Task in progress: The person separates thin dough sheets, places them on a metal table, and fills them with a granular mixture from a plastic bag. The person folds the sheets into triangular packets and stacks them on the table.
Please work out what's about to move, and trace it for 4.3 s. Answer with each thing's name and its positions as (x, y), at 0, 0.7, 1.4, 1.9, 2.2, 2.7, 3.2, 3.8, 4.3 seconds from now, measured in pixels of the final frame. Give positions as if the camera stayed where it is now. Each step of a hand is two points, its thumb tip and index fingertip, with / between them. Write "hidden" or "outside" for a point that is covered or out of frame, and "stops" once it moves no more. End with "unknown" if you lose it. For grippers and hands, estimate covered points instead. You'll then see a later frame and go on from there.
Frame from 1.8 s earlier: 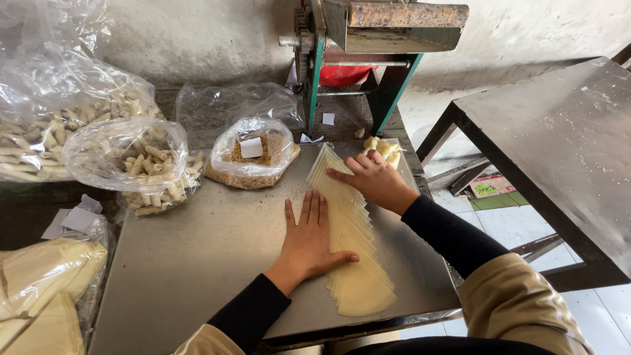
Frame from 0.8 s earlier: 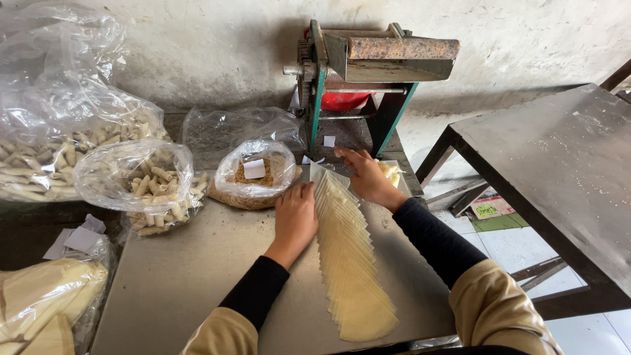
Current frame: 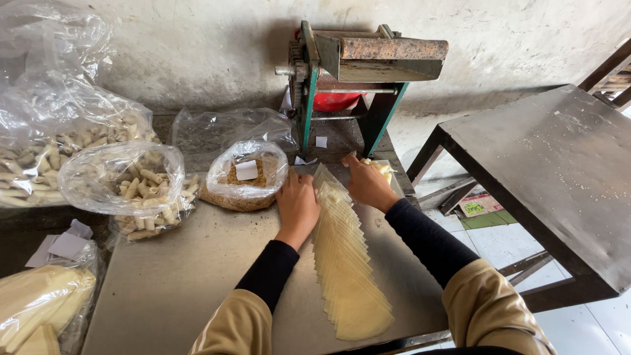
left hand: (313, 192)/(309, 179) (315, 201)/(316, 189) (311, 203)/(316, 191) (311, 200)/(315, 193) (311, 197)/(313, 195) (309, 203)/(316, 193) (310, 221)/(315, 204) (311, 219)/(313, 203) (318, 252)/(322, 233)
right hand: (352, 178)/(342, 158) (350, 191)/(318, 181) (345, 184)/(318, 183) (337, 172)/(313, 168) (339, 162)/(323, 151) (354, 175)/(342, 162) (363, 216)/(340, 200) (425, 221)/(396, 196) (433, 271)/(425, 265)

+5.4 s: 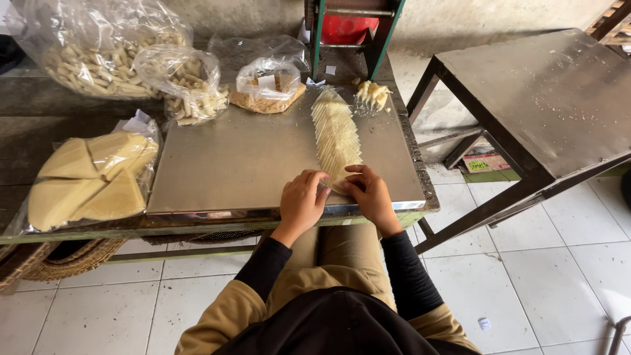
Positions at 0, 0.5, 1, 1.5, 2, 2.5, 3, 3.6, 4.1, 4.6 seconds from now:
thin triangular dough sheet: (341, 182) (358, 169) (361, 108) (286, 156) stops
small white and teal scoop card: (266, 83) (266, 83) (266, 83) (266, 83) (266, 83) (261, 70) (274, 65) (289, 143) (291, 127) (292, 110)
left hand: (327, 189)/(326, 178) (327, 186)/(331, 176) (323, 160)/(324, 150) (259, 105)/(252, 106) (257, 111)/(254, 111) (259, 117)/(255, 119) (257, 119)/(254, 120) (260, 120)/(256, 118) (263, 123)/(259, 120) (264, 123)/(260, 119)
right hand: (345, 184)/(347, 169) (355, 150)/(357, 138) (344, 64)/(344, 52) (271, 41)/(268, 33) (259, 42)/(259, 38) (250, 44)/(247, 40) (261, 37)/(259, 33) (274, 109)/(271, 108) (277, 116)/(270, 112) (284, 78)/(283, 76)

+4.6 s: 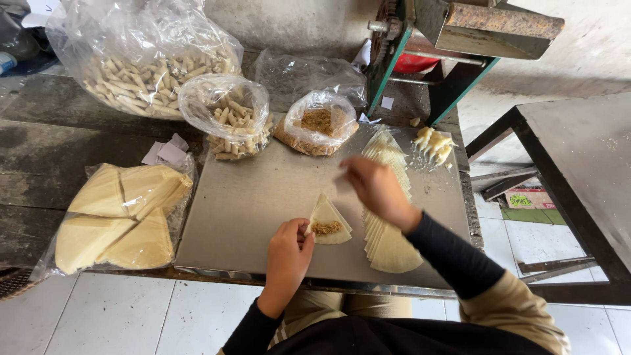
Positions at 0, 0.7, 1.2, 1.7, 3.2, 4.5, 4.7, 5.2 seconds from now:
thin triangular dough sheet: (327, 224) (323, 221) (321, 221) (321, 220) (325, 220) (292, 158) (227, 105) hidden
small white and teal scoop card: (341, 181) (331, 106) stops
left hand: (313, 233)/(308, 223) (313, 230)/(311, 221) (319, 237)/(317, 232) (316, 238)/(316, 234) (323, 223)/(318, 224) (313, 158)/(305, 160) (249, 100)/(238, 113) (284, 116)/(276, 104)
right hand: (344, 175)/(342, 172) (338, 227)/(347, 217) (333, 232)/(341, 223) (327, 248)/(325, 235) (333, 222)/(339, 219) (384, 197)/(390, 189) (409, 226)/(414, 216) (391, 282)/(398, 263)

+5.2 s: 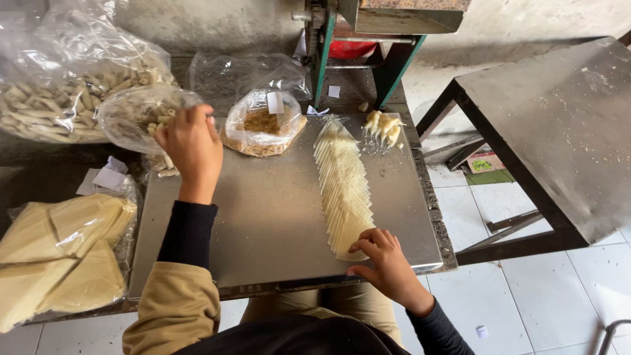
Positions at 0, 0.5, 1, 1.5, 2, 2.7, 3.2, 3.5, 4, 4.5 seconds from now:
thin triangular dough sheet: (348, 243) (348, 243) (357, 234) (370, 216) (366, 219) (365, 206) (348, 148) (274, 195) (277, 190) (277, 190)
small white and teal scoop card: (275, 103) (275, 103) (275, 103) (275, 103) (275, 103) (275, 103) (275, 103) (275, 103) (266, 99) (262, 114)
left hand: (217, 120)/(205, 109) (225, 131)/(215, 116) (348, 257)/(346, 250) (348, 253)/(356, 237) (346, 252)/(354, 233) (344, 250)/(352, 230) (334, 240)/(339, 224) (258, 206)/(253, 197) (261, 203)/(250, 192) (262, 205)/(257, 202)
right hand: (350, 269)/(354, 250) (348, 262)/(353, 253) (367, 230)/(368, 230) (376, 201)/(381, 185) (373, 220)/(383, 211) (375, 196)/(379, 192) (334, 141)/(331, 131) (276, 194)/(272, 183) (255, 85)/(257, 78) (257, 103)/(258, 103)

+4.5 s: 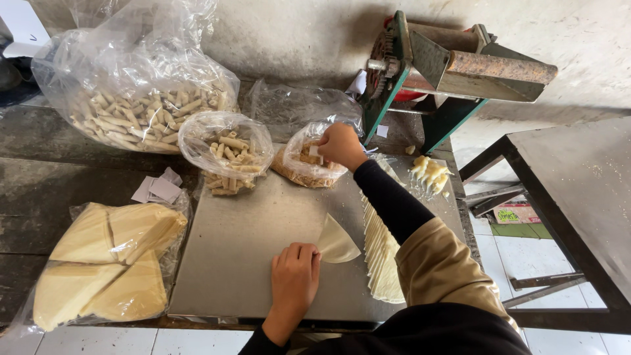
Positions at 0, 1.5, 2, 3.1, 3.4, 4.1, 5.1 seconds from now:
thin triangular dough sheet: (336, 244) (334, 262) (342, 266) (332, 258) (332, 255) stops
small white and teal scoop card: (315, 152) (341, 252) (344, 188) (336, 216) stops
left hand: (320, 255)/(315, 252) (319, 272)/(314, 263) (327, 273)/(327, 261) (327, 283)/(330, 277) (325, 276)/(328, 269) (331, 267)/(326, 267) (334, 261)/(329, 258)
right hand: (320, 148)/(321, 146) (354, 263)/(356, 260) (349, 201)/(355, 188) (340, 280)/(340, 266) (338, 277)/(337, 268) (339, 266)/(341, 262) (343, 258)/(346, 255)

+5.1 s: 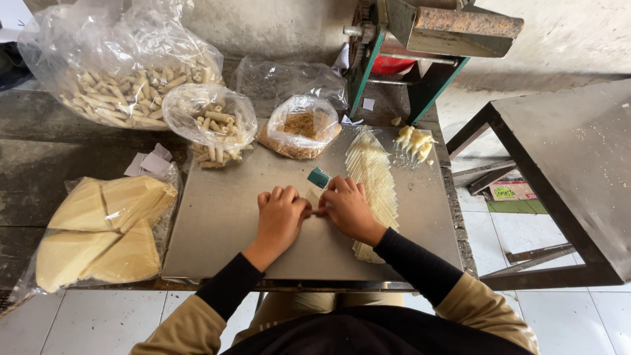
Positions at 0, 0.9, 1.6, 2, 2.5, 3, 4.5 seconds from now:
thin triangular dough sheet: (313, 204) (310, 195) (205, 103) hidden hidden hidden hidden
thin triangular dough sheet: (369, 251) (369, 251) (369, 251) (369, 251) (384, 241) (408, 193) (319, 212)
small white and teal scoop card: (318, 177) (318, 177) (318, 177) (318, 177) (318, 177) (318, 177) (291, 118)
left hand: (311, 212)/(307, 209) (306, 182)/(297, 171) (233, 105)/(224, 98) (360, 257)/(360, 248) (364, 254)/(363, 251) (363, 256)/(372, 249) (299, 212)/(296, 200)
right hand: (321, 210)/(323, 207) (313, 183)/(320, 176) (385, 208)/(388, 199) (375, 257)/(376, 250) (381, 248)/(382, 244) (417, 176)/(413, 175) (286, 103)/(284, 102)

